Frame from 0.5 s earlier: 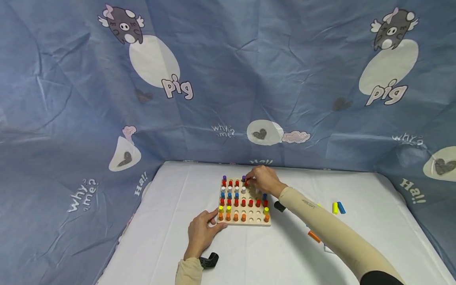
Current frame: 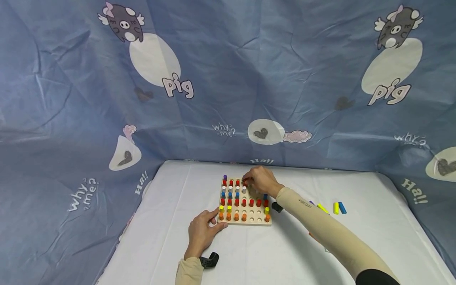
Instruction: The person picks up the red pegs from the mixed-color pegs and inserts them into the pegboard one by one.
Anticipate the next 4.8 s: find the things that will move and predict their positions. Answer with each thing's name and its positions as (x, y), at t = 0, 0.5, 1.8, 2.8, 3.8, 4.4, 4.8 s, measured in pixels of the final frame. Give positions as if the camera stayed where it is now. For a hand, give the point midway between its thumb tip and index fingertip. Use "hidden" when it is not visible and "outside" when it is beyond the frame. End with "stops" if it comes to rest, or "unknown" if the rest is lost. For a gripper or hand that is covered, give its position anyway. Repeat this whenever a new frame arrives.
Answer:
red peg: (324, 235) (324, 235) (324, 235) (324, 235) (323, 235) (317, 220) (315, 199)
right hand: (239, 181) (240, 180) (244, 180) (310, 211) (316, 235) (311, 226) (307, 203)

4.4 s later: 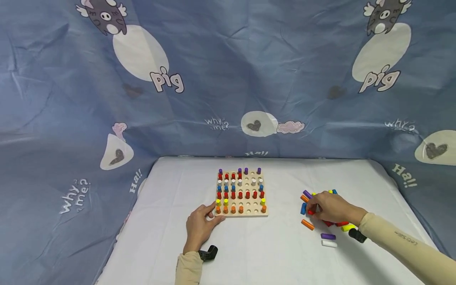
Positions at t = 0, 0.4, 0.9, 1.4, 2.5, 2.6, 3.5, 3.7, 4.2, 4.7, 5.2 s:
red peg: (312, 210) (309, 189) (283, 178) (263, 171) (249, 174) (249, 174) stops
right hand: (306, 216) (302, 194) (276, 179) (256, 172) (243, 173) (242, 173) (241, 174) (240, 175) (241, 175) (265, 179) (309, 212)

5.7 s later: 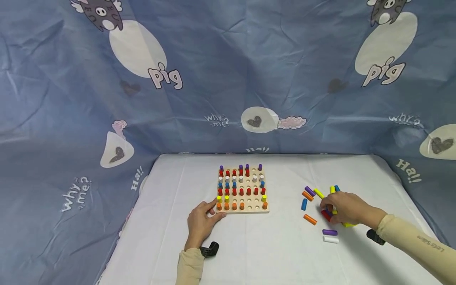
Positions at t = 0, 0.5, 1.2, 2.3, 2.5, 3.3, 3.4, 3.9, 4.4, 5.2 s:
red peg: (327, 215) (323, 216) (321, 215) (283, 185) (274, 178) (257, 169) (257, 169) (255, 171) stops
right hand: (320, 218) (318, 220) (312, 217) (276, 184) (267, 177) (252, 167) (252, 167) (250, 170) stops

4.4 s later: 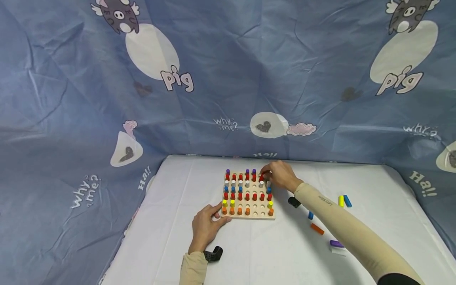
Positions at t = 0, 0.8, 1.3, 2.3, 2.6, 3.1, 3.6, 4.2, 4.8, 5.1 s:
red peg: hidden hidden hidden (355, 230) (355, 230) (353, 230) (353, 229) (339, 214) (326, 200) (319, 191)
right hand: (257, 174) (256, 177) (255, 177) (313, 187) (342, 211) (341, 232) (340, 233) (339, 224) (323, 195) (310, 188)

